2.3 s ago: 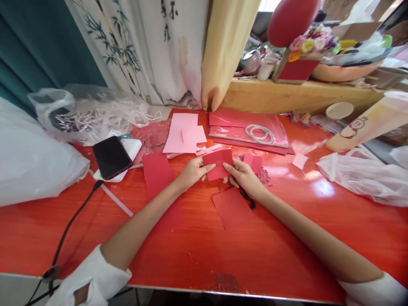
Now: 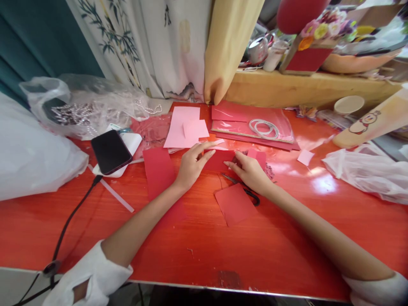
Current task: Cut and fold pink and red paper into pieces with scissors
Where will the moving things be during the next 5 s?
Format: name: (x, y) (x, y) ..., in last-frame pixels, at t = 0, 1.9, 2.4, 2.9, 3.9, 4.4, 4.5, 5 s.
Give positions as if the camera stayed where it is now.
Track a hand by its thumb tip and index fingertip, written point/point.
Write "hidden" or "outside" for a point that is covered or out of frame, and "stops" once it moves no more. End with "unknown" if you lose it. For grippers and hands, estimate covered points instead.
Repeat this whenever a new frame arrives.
folded red paper card: (218, 162) (301, 139) hidden hidden (314, 147) (318, 147) stops
left hand: (214, 152)/(218, 144) (214, 151)/(214, 152) (213, 152)/(214, 154) (213, 152)/(215, 155) (205, 151)/(205, 141) (207, 152)/(202, 142) (207, 151)/(200, 141) (206, 150)/(197, 136)
right hand: (227, 163)/(237, 167) (300, 147)/(296, 149) unknown

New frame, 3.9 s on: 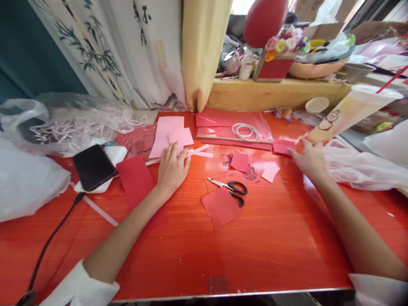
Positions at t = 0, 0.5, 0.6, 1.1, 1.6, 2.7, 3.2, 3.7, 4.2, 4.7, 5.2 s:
red paper square: (221, 207) (221, 207) (221, 207) (221, 207) (221, 207) (221, 207) (223, 209) (216, 176) (222, 170) (221, 173) (218, 174)
pink paper square: (180, 138) (179, 141) (178, 140) (172, 139) (177, 140) (238, 159) (240, 154) (224, 178) stops
left hand: (189, 159)/(189, 149) (191, 159)/(186, 149) (191, 158)/(185, 149) (190, 157)/(181, 144) (190, 158)/(185, 149) (213, 176)/(223, 172) (221, 210)/(212, 202) (209, 169)/(208, 166) (214, 171)/(210, 172) (209, 167)/(210, 155) (206, 165)/(205, 167)
right hand: (289, 150)/(300, 140) (308, 143)/(307, 142) (313, 143)/(310, 142) (303, 139)/(301, 138) (290, 143)/(290, 140) (250, 160)/(255, 171) (250, 158)/(251, 165) (232, 176)/(229, 184) (232, 176)/(231, 176) (231, 177)/(229, 177) (234, 173)/(227, 179)

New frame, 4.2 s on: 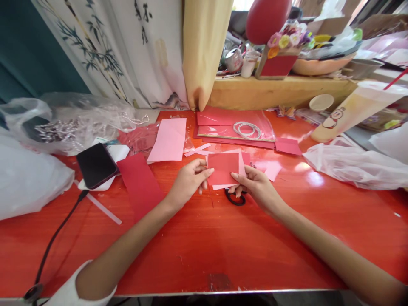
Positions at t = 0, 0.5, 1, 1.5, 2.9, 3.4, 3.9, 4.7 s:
red paper square: (223, 168) (222, 171) (219, 172) (219, 176) (219, 179) (224, 171) (223, 171) (224, 168)
left hand: (214, 169)/(210, 170) (210, 166)/(211, 153) (206, 163)/(206, 165) (207, 164)/(207, 166) (207, 166)/(208, 168) (218, 172)/(206, 183) (217, 170)/(208, 182) (218, 171)/(210, 182)
right hand: (232, 174)/(231, 174) (232, 175)/(230, 175) (235, 172)/(228, 177) (230, 176)/(225, 175) (228, 180)/(223, 180) (233, 174)/(229, 173) (233, 174)/(229, 175) (233, 173)/(230, 176)

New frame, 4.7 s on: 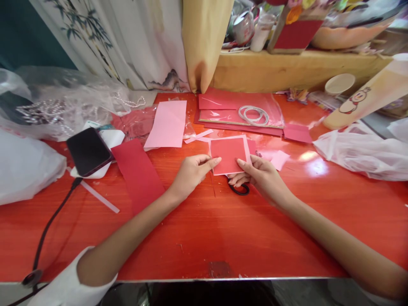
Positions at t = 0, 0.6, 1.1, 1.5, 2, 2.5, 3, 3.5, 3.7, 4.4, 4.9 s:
pink paper square: (229, 155) (230, 155) (228, 156) (227, 158) (227, 159) (227, 159) (225, 159) (225, 159) (225, 160) (230, 154) (235, 149)
left hand: (221, 159)/(213, 171) (221, 162)/(209, 174) (218, 154)/(213, 161) (211, 151)/(213, 148) (211, 151)/(209, 155) (215, 154)/(210, 154) (212, 150)/(206, 156) (211, 152)/(207, 157) (210, 151)/(207, 156) (216, 153)/(211, 150) (225, 164)/(221, 175)
right hand: (239, 161)/(234, 165) (238, 162)/(235, 162) (236, 164)/(235, 164) (235, 165)/(234, 167) (235, 165)/(234, 167) (237, 163)/(235, 167) (236, 164)/(234, 167) (236, 164)/(236, 170) (236, 164)/(236, 169) (240, 161)/(239, 166) (244, 158)/(242, 160)

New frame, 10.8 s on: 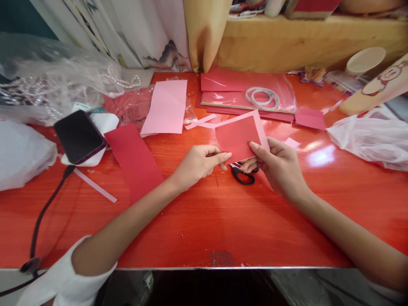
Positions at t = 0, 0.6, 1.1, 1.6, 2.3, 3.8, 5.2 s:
red paper square: (238, 139) (239, 139) (238, 138) (238, 138) (238, 139) (213, 131) (200, 122)
pink paper square: (241, 136) (241, 136) (241, 136) (241, 136) (241, 136) (215, 127) (203, 118)
black-handled scissors: (241, 171) (241, 171) (241, 171) (241, 171) (241, 171) (239, 166) (249, 153)
left hand: (233, 154)/(226, 167) (233, 153)/(226, 166) (232, 153)/(226, 166) (233, 154)/(226, 166) (232, 153)/(226, 166) (219, 141)/(213, 154) (206, 133)/(204, 149)
right hand: (253, 144)/(250, 148) (253, 145)/(250, 148) (253, 145)/(250, 148) (253, 145)/(250, 149) (253, 144)/(249, 149) (243, 172)/(244, 162) (248, 165)/(238, 154)

